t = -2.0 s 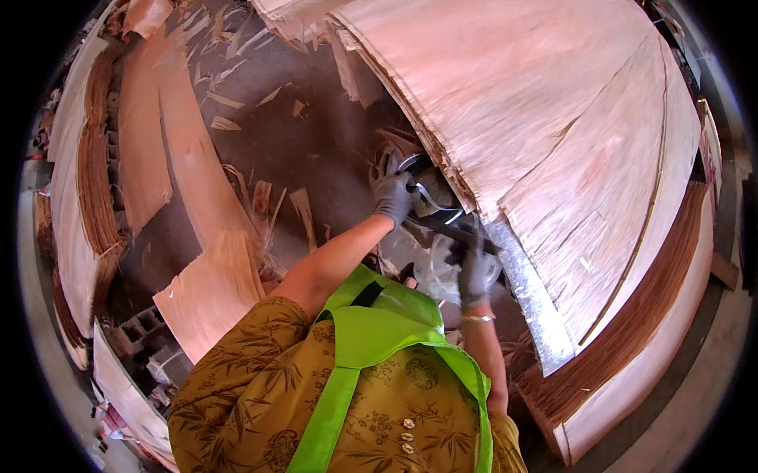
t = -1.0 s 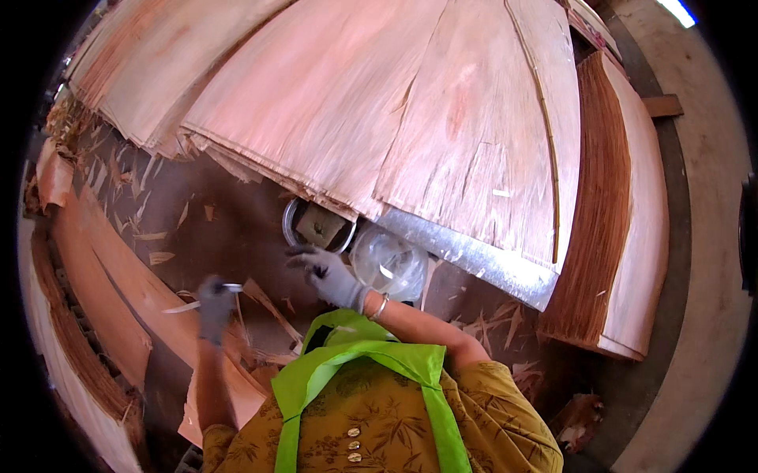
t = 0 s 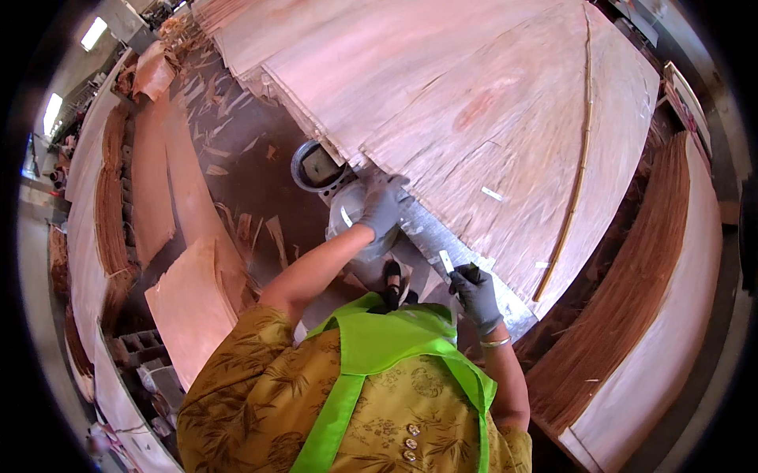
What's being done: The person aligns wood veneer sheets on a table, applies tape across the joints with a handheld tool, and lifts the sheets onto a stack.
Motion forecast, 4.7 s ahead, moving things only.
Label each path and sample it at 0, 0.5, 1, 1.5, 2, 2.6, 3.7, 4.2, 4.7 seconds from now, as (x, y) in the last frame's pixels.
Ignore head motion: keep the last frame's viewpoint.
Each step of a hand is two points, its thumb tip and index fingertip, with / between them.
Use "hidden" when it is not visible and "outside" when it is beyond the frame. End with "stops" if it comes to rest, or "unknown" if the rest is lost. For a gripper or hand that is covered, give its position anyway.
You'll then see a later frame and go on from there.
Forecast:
black flat cutting knife: (465, 274) (454, 192) (447, 190) (451, 191) (459, 214) (469, 217) (512, 172) (531, 176) (521, 191)
white tape strip: (447, 261) (430, 207) (425, 229) (427, 226) (435, 233) (443, 222) (500, 146) (515, 146) (513, 158)
left hand: (410, 200)/(405, 183) (418, 195)/(409, 171) (414, 195)/(416, 173) (416, 195)/(421, 179) (420, 196)/(426, 187) (445, 188)/(457, 177) (478, 157)/(493, 149) (489, 150)/(504, 139) (501, 165)/(515, 164)
right hand: (455, 275)/(452, 278) (439, 195)/(439, 199) (433, 191)/(435, 197) (436, 192)/(439, 197) (447, 211)/(446, 215) (456, 205)/(456, 212) (500, 155)/(501, 162) (518, 160)/(517, 165) (511, 179)/(510, 185)

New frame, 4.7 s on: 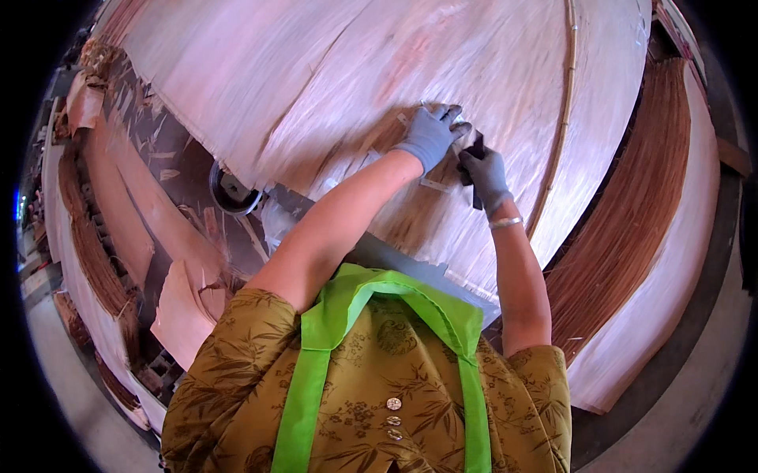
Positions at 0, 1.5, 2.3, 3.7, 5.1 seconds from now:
wide cracked veneer sheet: (468, 53) (468, 53) (459, 49) (580, 44) (579, 100)
long bamboo stick: (572, 59) (572, 59) (568, 46) hidden (430, 303)
black flat cutting knife: (477, 166) (430, 229) (524, 275) (432, 267) (466, 286)
white tape strip: (459, 132) (407, 244) (402, 238) hidden hidden
left hand: (447, 132)/(467, 125) (392, 242)/(396, 236) (339, 219)/(332, 193) (549, 287)/(543, 270) (407, 329)/(424, 318)
right hand: (462, 152)/(461, 157) (413, 223)/(412, 223) (519, 267)/(528, 269) (419, 267)/(412, 263) (467, 280)/(463, 279)

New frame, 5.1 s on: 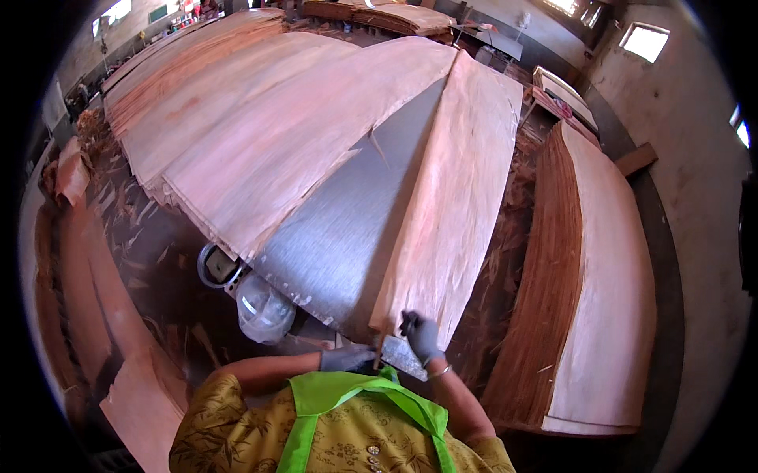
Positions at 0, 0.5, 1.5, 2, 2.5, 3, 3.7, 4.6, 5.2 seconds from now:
wide cracked veneer sheet: (456, 183) (471, 174) (552, 212) (586, 283) (615, 309) (634, 301) (640, 337) (624, 336) (626, 341)
long bamboo stick: (380, 345) (424, 357) (561, 421) (608, 435) (630, 444) (642, 422) hidden hidden hidden
black flat cutting knife: (406, 323) (439, 301) (594, 330) (645, 386) (659, 403) (661, 389) (664, 399) hidden hidden
left hand: (365, 369)/(378, 357) (418, 373)/(422, 377) (385, 390)/(387, 393) (432, 375)/(434, 388) (467, 349)/(476, 341) (564, 319)/(559, 309) (610, 404)/(606, 403) (529, 398)/(516, 397) (542, 411)/(533, 408)
right hand: (404, 314)/(403, 320) (427, 298)/(428, 301) (583, 320)/(573, 318) (641, 382)/(637, 374) (654, 403)/(653, 394) (658, 386)/(656, 380) (661, 399)/(663, 393) (648, 408)/(650, 405) (643, 410)/(644, 408)

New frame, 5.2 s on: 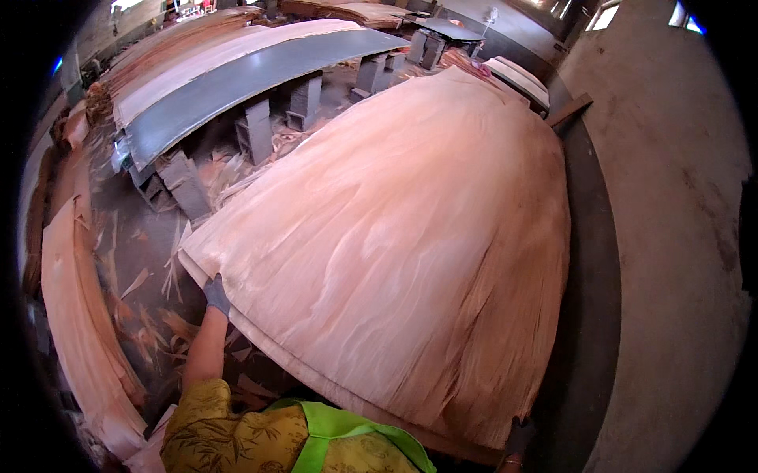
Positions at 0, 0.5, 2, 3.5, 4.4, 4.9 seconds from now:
wide cracked veneer sheet: (409, 231) (374, 244) (405, 307) (423, 212) stops
long bamboo stick: hidden hidden (471, 455) (509, 453) (555, 330) (556, 330)
left hand: (219, 270)/(217, 266) (224, 260)/(222, 259) (199, 257)/(199, 262) (400, 416)/(421, 405) stops
right hand: (518, 414)/(524, 412) (504, 384)/(508, 381) (479, 433)/(484, 432) outside outside outside

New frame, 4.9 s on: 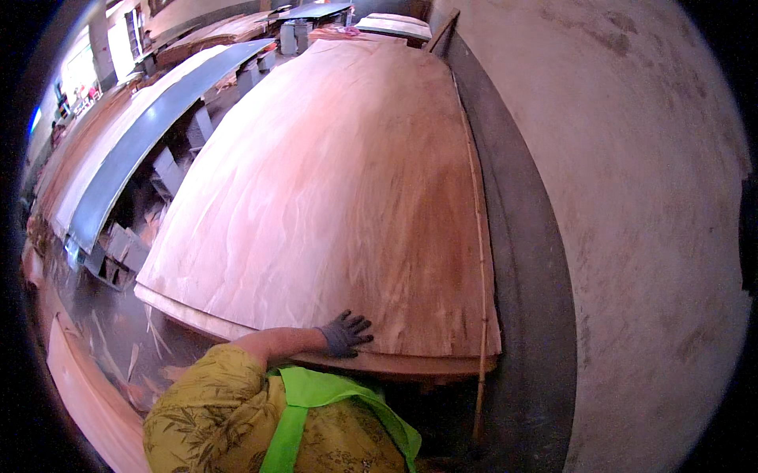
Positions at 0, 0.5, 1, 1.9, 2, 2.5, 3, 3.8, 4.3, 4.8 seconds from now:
long bamboo stick: (478, 213) (404, 189) (346, 161) (309, 140) (294, 140) (363, 166) (354, 136) (366, 109) (273, 120) (255, 124)
black flat cutting knife: hidden hidden hidden (336, 354) (330, 351) (364, 367) (370, 287) (367, 219) (334, 258) (303, 256)
left hand: (356, 354)/(371, 337) (362, 352)/(376, 334) (301, 354)/(309, 336) (227, 344)/(234, 334) (229, 345)/(236, 335) (216, 345)/(222, 337) (222, 350)/(228, 341) (227, 359)/(228, 348) (238, 358)/(239, 347) (196, 369)/(197, 360)
right hand: (485, 414)/(487, 415) (436, 384)/(437, 386) (378, 356)/(381, 359) (325, 344)/(326, 353) (318, 343)/(320, 352) (351, 355)/(353, 363) (364, 260)/(364, 269) (363, 218)/(370, 225) (323, 242)/(327, 249) (292, 244)/(295, 252)

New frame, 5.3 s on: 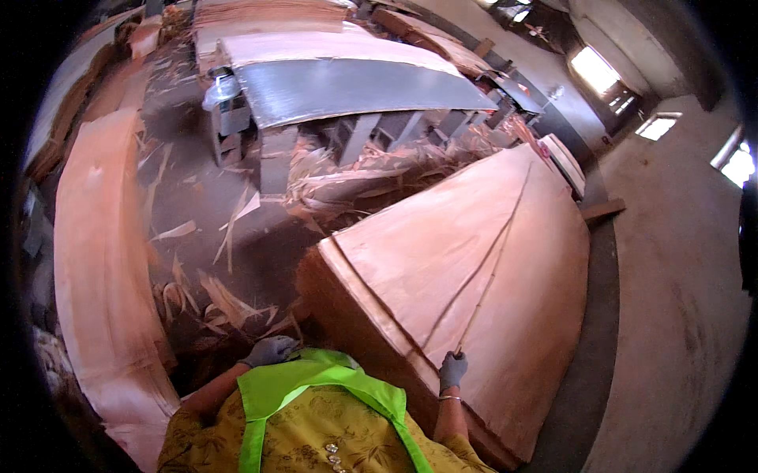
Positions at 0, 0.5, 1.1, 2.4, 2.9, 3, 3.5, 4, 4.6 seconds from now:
long bamboo stick: (501, 254) (448, 171) (328, 50) (239, 40) (244, 26) (243, 26) (240, 30) (258, 25) (272, 26)
black flat cutting knife: (457, 357) (414, 274) (302, 117) (234, 76) (242, 74) (242, 75) (234, 78) (242, 64) (249, 32)
pink veneer sheet: (338, 48) (338, 48) (338, 48) (268, 32) (273, 33) (272, 34) (267, 38) (272, 32) (267, 16)
left hand: (293, 351)/(296, 346) (251, 281)/(252, 272) (192, 190)/(194, 187) (174, 67)/(176, 72) (174, 57)/(176, 60) (173, 57)/(176, 60) (174, 55)/(175, 56) (198, 42)/(198, 44) (206, 48)/(208, 49)
right hand: (450, 352)/(450, 357) (408, 271)/(408, 277) (300, 109)/(300, 115) (243, 66)/(242, 68) (246, 69)/(245, 70) (247, 70)/(247, 71) (245, 71)/(245, 74) (243, 62)/(241, 65) (247, 32)/(248, 33)

